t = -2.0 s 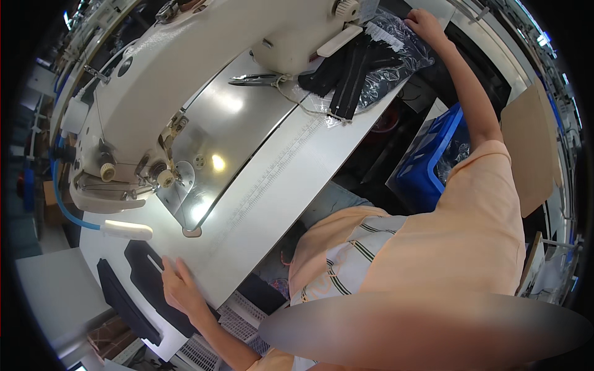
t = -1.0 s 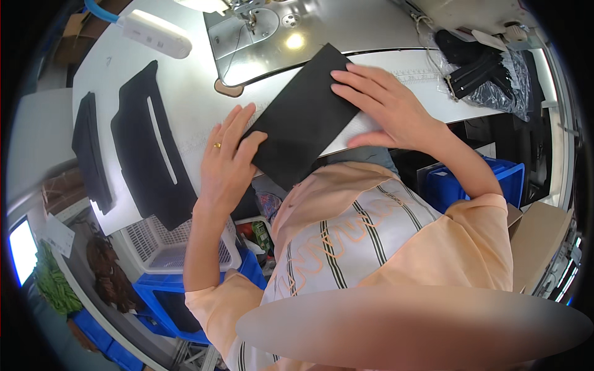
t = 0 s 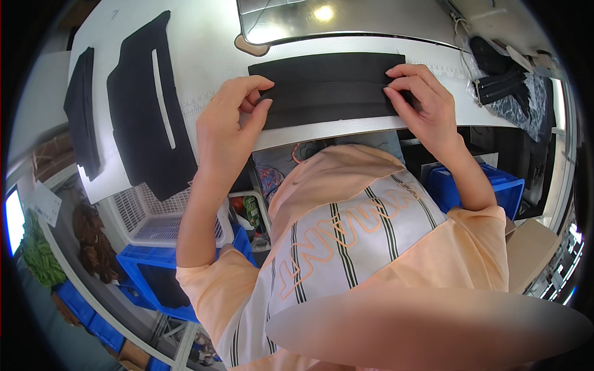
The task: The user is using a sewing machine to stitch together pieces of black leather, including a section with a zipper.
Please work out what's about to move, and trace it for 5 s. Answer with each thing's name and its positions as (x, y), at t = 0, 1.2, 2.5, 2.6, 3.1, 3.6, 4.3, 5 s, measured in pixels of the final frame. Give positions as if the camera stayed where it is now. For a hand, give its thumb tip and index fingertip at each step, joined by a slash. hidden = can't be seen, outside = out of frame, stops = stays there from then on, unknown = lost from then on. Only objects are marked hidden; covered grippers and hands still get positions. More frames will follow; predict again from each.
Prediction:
rectangular black fabric piece: (329, 89) (309, 79) (347, 98) (348, 102) (341, 98) (341, 96) (347, 95) (348, 92)
black zipper with metal teeth: hidden (501, 91) (314, 78) (312, 81) (309, 81) (311, 77) (317, 74) (319, 77)
left hand: (265, 106)/(270, 92) (279, 61)/(277, 31) (285, 70)/(286, 43) (283, 68)/(287, 45) (292, 70)/(289, 41) (291, 71)/(288, 45) (290, 49)/(290, 39) (290, 41)/(293, 27)
right hand: (390, 91)/(394, 86) (517, 92)/(515, 82) (323, 63)/(317, 55) (323, 69)/(316, 62) (325, 69)/(315, 60) (325, 67)/(316, 55) (330, 62)/(320, 53) (334, 61)/(320, 50)

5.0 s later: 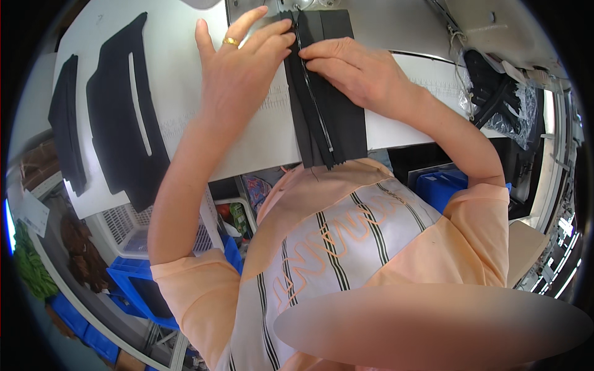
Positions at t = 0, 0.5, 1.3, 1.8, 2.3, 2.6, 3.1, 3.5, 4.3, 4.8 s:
rectangular black fabric piece: (341, 107) (338, 86) (342, 94) (345, 105) (339, 102) (342, 101) (344, 104) (384, 104) (379, 102) (352, 113)
black zipper with metal teeth: (311, 91) (309, 94) (309, 92) (311, 89) (308, 88) (315, 86) (315, 87) (364, 84) (357, 85) (308, 82)
black fabric panel with slot: (125, 111) (125, 111) (125, 111) (125, 111) (125, 111) (124, 113) (117, 107) (197, 125) (261, 91) (265, 101)
left hand: (281, 52)/(285, 36) (279, 50)/(283, 39) (298, 83)/(289, 41) (294, 81)/(289, 33) (180, 182)/(159, 155) (173, 188)/(162, 160) (138, 161)/(133, 136) (227, 200)/(223, 178) (278, 168)/(293, 133) (292, 180)/(307, 156)
right hand: (327, 75)/(313, 63) (338, 152)/(326, 144) (304, 41)/(296, 25) (315, 76)/(310, 40) (313, 72)/(307, 41) (319, 69)/(311, 38) (319, 67)/(311, 38) (368, 68)/(369, 39) (366, 68)/(364, 37) (322, 66)/(317, 41)

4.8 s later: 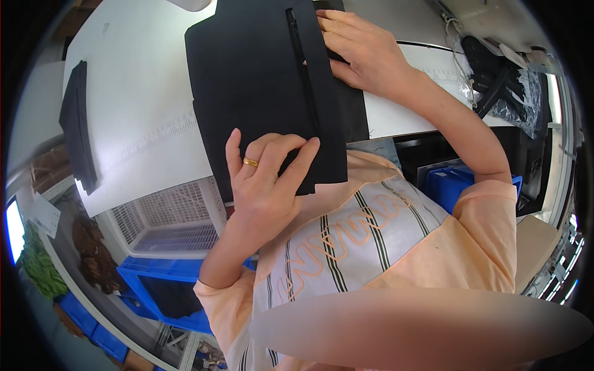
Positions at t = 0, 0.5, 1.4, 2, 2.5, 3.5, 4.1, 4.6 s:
black fabric panel with slot: (263, 93) (262, 104) (262, 104) (260, 98) (271, 88) (272, 101) stops
left hand: (294, 171)/(308, 146) (299, 166)/(311, 147) (300, 167)/(311, 148) (309, 182)/(316, 143) (281, 46)/(284, 28) (293, 57)/(283, 26) (291, 56)/(288, 26) (291, 56)/(288, 24)

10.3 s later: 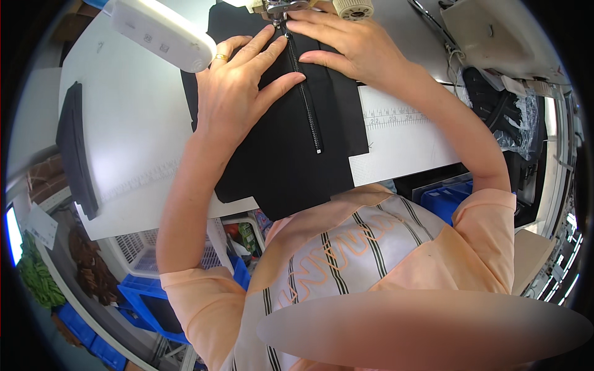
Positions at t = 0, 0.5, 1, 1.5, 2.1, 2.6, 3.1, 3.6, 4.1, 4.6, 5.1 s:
rectangular black fabric piece: (347, 97) (347, 93) (348, 89) (350, 95) (349, 100) (344, 106) (344, 106) (336, 80) (329, 88) (343, 88) (350, 88)
black zipper with metal teeth: (305, 93) (302, 86) (300, 83) (298, 79) (299, 82) (296, 79) (296, 79) (304, 112) (303, 101) (300, 75) (301, 83)
black fabric panel with slot: (276, 115) (275, 106) (274, 103) (275, 103) (273, 105) (281, 113) (256, 94) (252, 82) (254, 93) (256, 95) (263, 99)
left hand: (294, 77)/(282, 40) (291, 67)/(282, 39) (290, 67)/(280, 42) (292, 70)/(282, 43) (289, 74)/(284, 42) (288, 99)/(278, 53) (275, 140)/(290, 109) (286, 112)/(275, 92) (270, 98)/(256, 78) (280, 147)/(292, 116) (292, 165)/(303, 143)
right hand: (303, 63)/(300, 22) (303, 51)/(292, 24) (304, 46)/(300, 21) (297, 18)/(299, 9) (328, 44)/(304, 19) (347, 77)/(327, 60) (355, 163)/(366, 149) (325, 136)/(309, 126) (319, 142)/(310, 136) (329, 156)/(317, 142) (327, 189)/(321, 166)

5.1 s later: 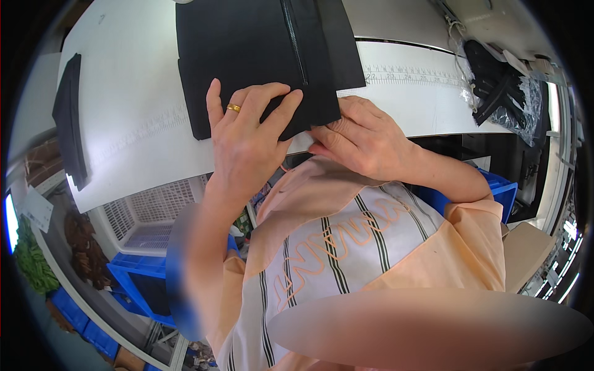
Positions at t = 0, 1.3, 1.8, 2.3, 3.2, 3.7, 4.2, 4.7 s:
rectangular black fabric piece: (344, 45) (337, 23) (336, 19) (335, 13) outside outside hidden hidden
black zipper with metal teeth: (294, 39) (292, 31) (291, 27) (292, 20) (286, 7) outside hidden hidden
black fabric panel with slot: (255, 54) (255, 48) (267, 62) (272, 52) (271, 48) (269, 39) (270, 7) (287, 2)
left hand: (283, 123)/(294, 98) (308, 146)/(290, 97) (285, 70)/(280, 35) (286, 61)/(281, 25) (280, 38)/(273, 9) (278, 54)/(273, 19) (269, 19)/outside (275, 16)/outside
right hand: (320, 150)/(313, 122) (338, 93)/(308, 79) (335, 97)/(305, 83) (329, 89)/(305, 72) (316, 59)/(295, 36) (311, 38)/(290, 18) (307, 19)/(297, 6) outside

